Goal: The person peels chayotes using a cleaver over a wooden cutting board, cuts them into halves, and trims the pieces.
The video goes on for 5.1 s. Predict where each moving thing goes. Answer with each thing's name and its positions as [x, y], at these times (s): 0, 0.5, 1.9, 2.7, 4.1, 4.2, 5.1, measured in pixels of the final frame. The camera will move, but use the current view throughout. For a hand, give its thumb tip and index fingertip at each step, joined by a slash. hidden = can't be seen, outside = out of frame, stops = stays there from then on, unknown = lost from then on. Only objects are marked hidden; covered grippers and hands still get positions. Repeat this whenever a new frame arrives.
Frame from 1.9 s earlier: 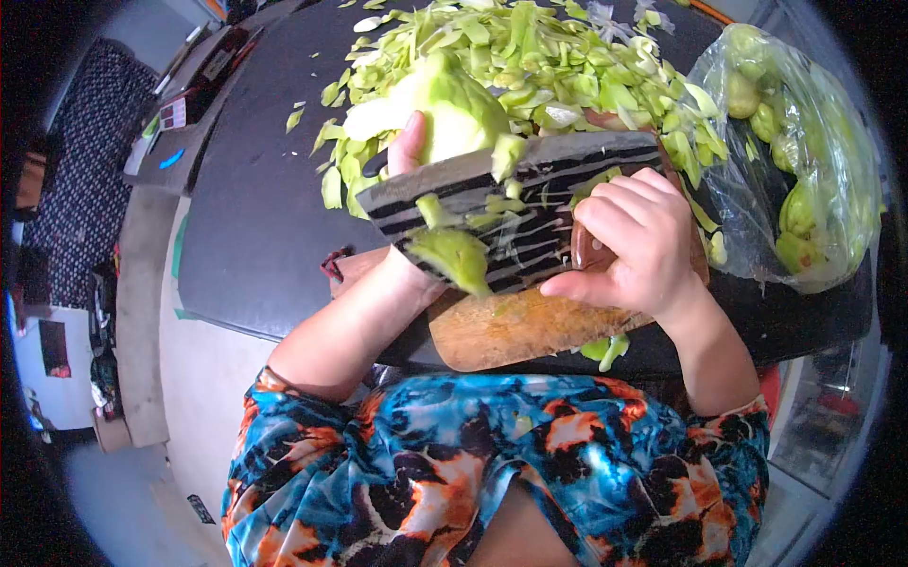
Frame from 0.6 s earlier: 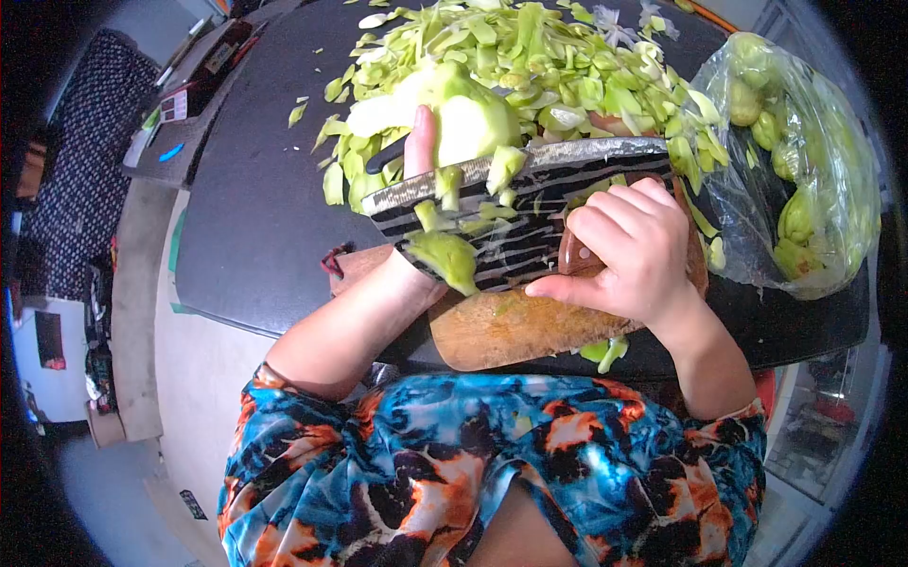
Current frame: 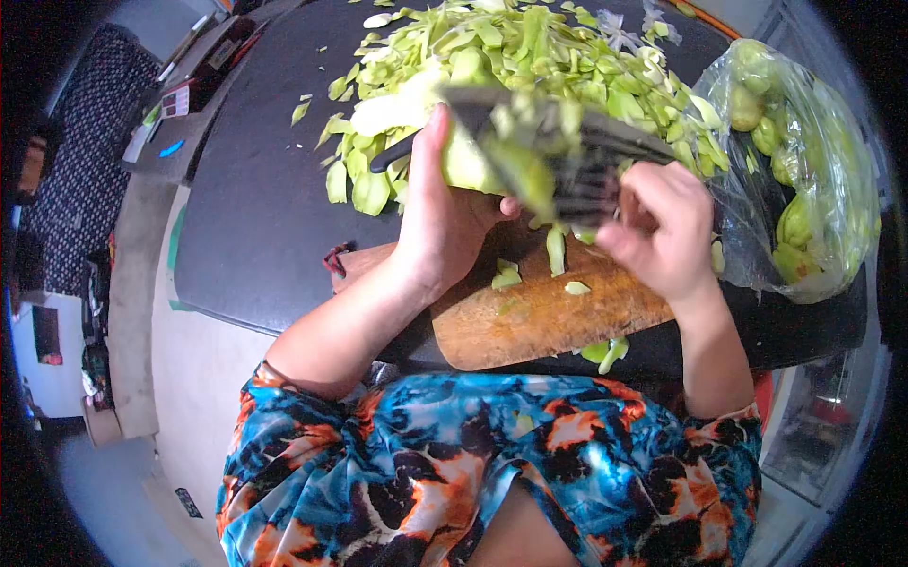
striped cleaver with wooden handle: [560, 156] [572, 129] [629, 72] [634, 63] [547, 183] [591, 112] [651, 93]
large peeled chayote: [468, 142] [477, 136] [520, 134] [512, 136] [492, 93] [506, 131] [517, 146]
left hand: [420, 116]/[494, 118] [434, 107]/[486, 112] [530, 187]/[524, 126] [495, 156]/[549, 145] [445, 133]/[500, 129] [478, 135]/[523, 121] [469, 158]/[521, 134]
right hand: [579, 233]/[636, 216] [577, 200]/[631, 205] [663, 145]/[674, 157] [661, 118]/[682, 147] [576, 258]/[635, 228] [601, 178]/[654, 189] [649, 127]/[678, 159]

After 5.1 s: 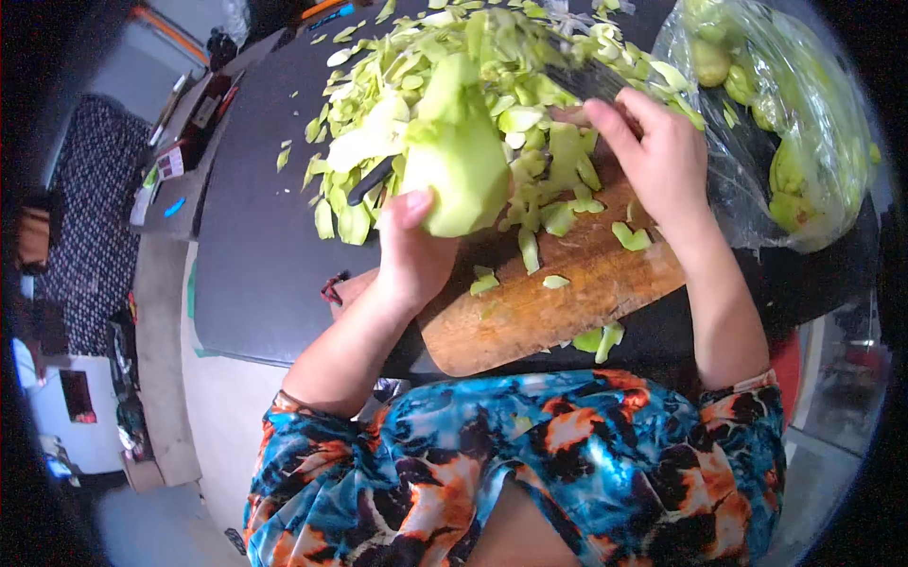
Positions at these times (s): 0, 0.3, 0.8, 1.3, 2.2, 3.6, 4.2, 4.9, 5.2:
striped cleaver with wooden handle: [585, 71] [537, 100] [506, 161] [591, 39] [475, 207] [562, 50] [471, 238] [471, 226] [491, 176]
large peeled chayote: [455, 159] [446, 161] [449, 100] [440, 139] [422, 132] [420, 159] [404, 153] [411, 158] [403, 173]
left hand: [404, 183]/[464, 144] [383, 185]/[460, 141] [397, 183]/[448, 147] [381, 148]/[465, 116] [370, 138]/[455, 129] [350, 147]/[438, 132] [342, 146]/[436, 135] [352, 146]/[421, 134] [354, 154]/[428, 135]
right hand: [588, 106]/[631, 130] [572, 170]/[615, 168] [539, 222]/[591, 199] [618, 82]/[633, 111] [495, 274]/[556, 229] [586, 104]/[621, 128] [503, 309]/[556, 245] [499, 297]/[552, 240] [501, 242]/[558, 212]

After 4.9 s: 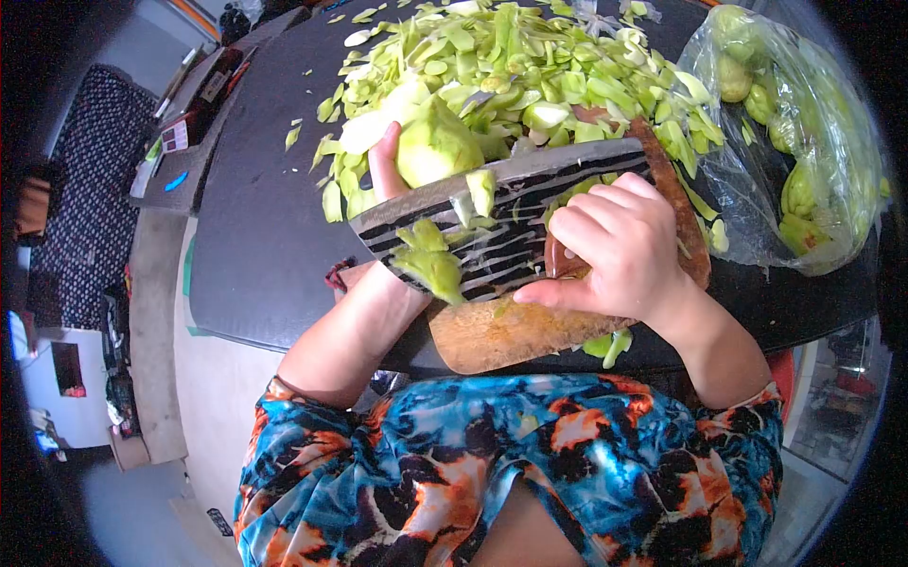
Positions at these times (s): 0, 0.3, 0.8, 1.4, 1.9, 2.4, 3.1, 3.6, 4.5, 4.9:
striped cleaver with wooden handle: [497, 221] [521, 170] [494, 224] [516, 187] [504, 202] [511, 188] [512, 179] [490, 228] [504, 200] [570, 77]
large peeled chayote: [434, 145] [424, 159] [429, 136] [430, 115] [429, 114] [433, 105] [424, 105] [432, 140] [440, 119] [437, 147]
left hand: [373, 127]/[445, 120] [376, 135]/[453, 123] [377, 118]/[447, 102] [369, 134]/[446, 120] [372, 133]/[462, 113] [362, 149]/[461, 112] [365, 119]/[473, 115] [382, 126]/[470, 129] [388, 123]/[470, 114] [379, 125]/[475, 127]
right hand: [520, 297]/[578, 242] [526, 240]/[585, 214] [537, 302]/[598, 238] [531, 254]/[592, 221] [541, 276]/[601, 228] [537, 262]/[602, 224] [547, 251]/[605, 222] [522, 304]/[577, 241] [532, 272]/[587, 231] [596, 129]/[632, 158]

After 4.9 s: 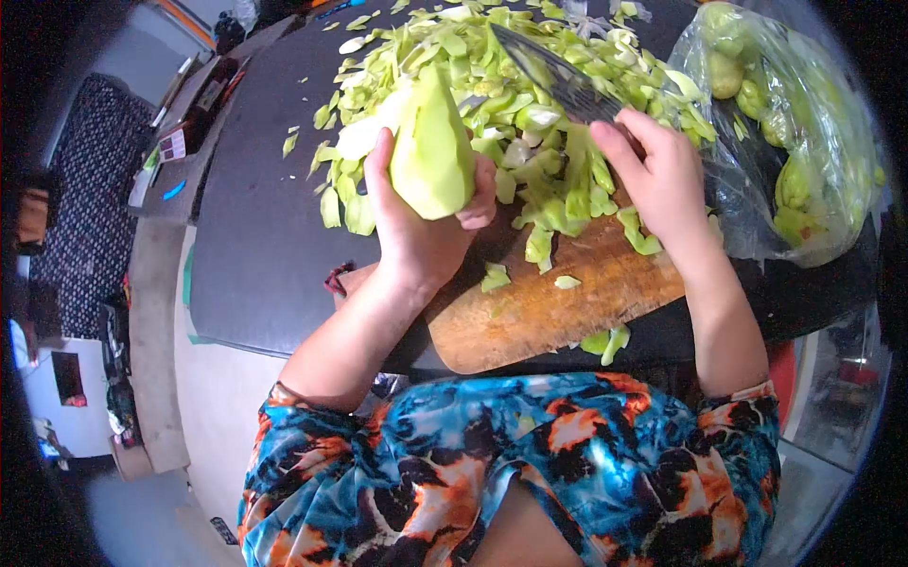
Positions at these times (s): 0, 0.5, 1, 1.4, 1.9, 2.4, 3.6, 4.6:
striped cleaver with wooden handle: [560, 79] [483, 227] [565, 76] [499, 194] [571, 87] [527, 113] [580, 177] [634, 213]
large peeled chayote: [431, 150] [431, 139] [437, 152] [455, 114] [464, 156] [428, 141] [494, 172] hidden
left hand: [375, 131]/[468, 130] [381, 132]/[458, 123] [395, 132]/[481, 139] [392, 127]/[476, 124] [412, 130]/[465, 124] [367, 120]/[458, 130] [506, 207]/[472, 150] [573, 167]/[550, 95]
right hand: [587, 129]/[624, 156] [520, 301]/[572, 238] [591, 126]/[626, 154] [538, 267]/[595, 220] [588, 129]/[627, 153] [572, 175]/[612, 182] [595, 147]/[559, 103] [653, 268]/[640, 241]

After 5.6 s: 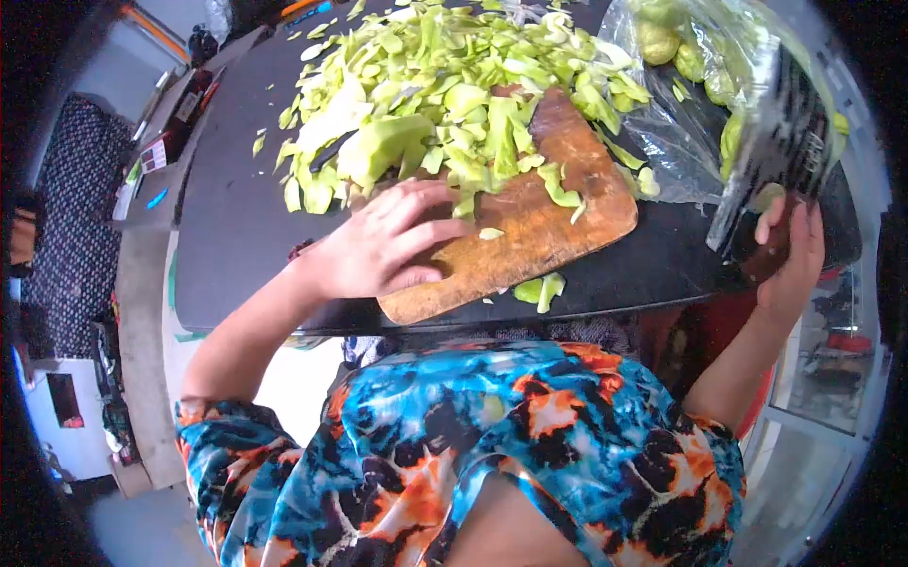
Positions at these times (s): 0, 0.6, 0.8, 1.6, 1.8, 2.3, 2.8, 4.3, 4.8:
striped cleaver with wooden handle: [777, 145] [815, 191] [825, 215] [803, 173] [783, 147] [744, 115] [717, 133] [453, 277] [447, 280]
large peeled chayote: [383, 146] [383, 146] [383, 146] [386, 145] [403, 156] [431, 167] [423, 227] [407, 188] [416, 187]
left hand: [444, 279]/[462, 226] [528, 138]/[539, 117] [565, 214]/[582, 191] [388, 169]/[372, 118] [388, 179]/[391, 128] [413, 196]/[426, 140] [405, 247]/[415, 191] [351, 177]/[419, 178] [354, 178]/[427, 179]
right hand: [796, 200]/[782, 193] [850, 231]/[821, 241] [859, 242]/[831, 245] [844, 206]/[812, 225] [824, 199]/[792, 216] [779, 191]/[764, 190] [765, 208]/[739, 197] [475, 343]/[511, 301] [471, 347]/[503, 297]

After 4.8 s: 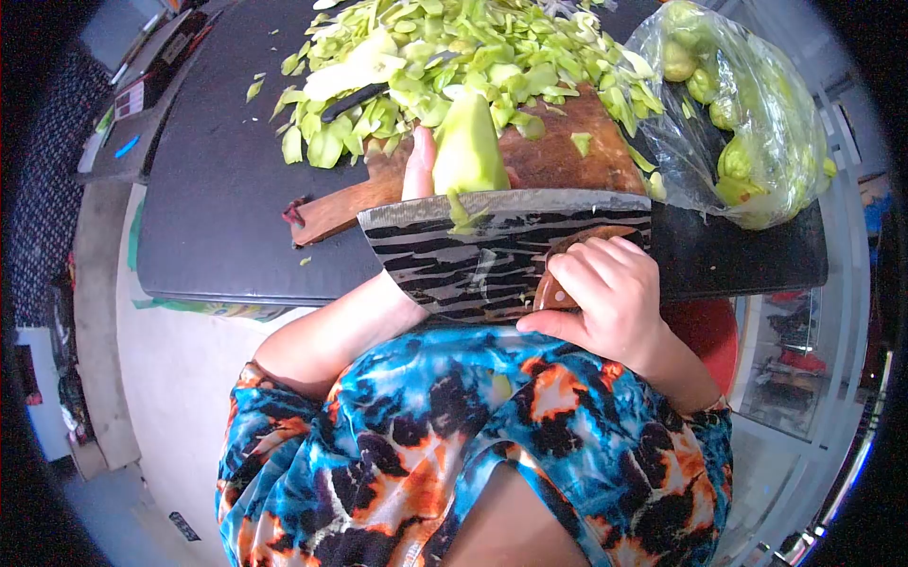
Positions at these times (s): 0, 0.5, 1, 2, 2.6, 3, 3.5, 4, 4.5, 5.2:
striped cleaver with wooden handle: [499, 252] [592, 137] [531, 251] [628, 125] [560, 236] [630, 129] [559, 218] [599, 171] [558, 252] [641, 107]
large peeled chayote: [468, 150] [465, 156] [464, 151] [479, 162] [502, 144] [497, 175] [486, 153] [506, 162] [483, 150] [484, 174]
left hand: [402, 127]/[486, 144] [409, 132]/[481, 134] [397, 133]/[483, 138] [444, 142]/[493, 136] [514, 214]/[508, 154] [485, 184]/[522, 164] [458, 176]/[497, 172] [488, 175]/[510, 147] [442, 150]/[498, 151] [439, 145]/[498, 152]
right hand: [520, 324]/[558, 275] [608, 206]/[624, 206] [542, 327]/[596, 292] [647, 194]/[661, 213] [580, 313]/[630, 283] [631, 184]/[652, 202] [584, 286]/[624, 279] [625, 246]/[652, 250] [569, 327]/[627, 295] [639, 171]/[664, 187]

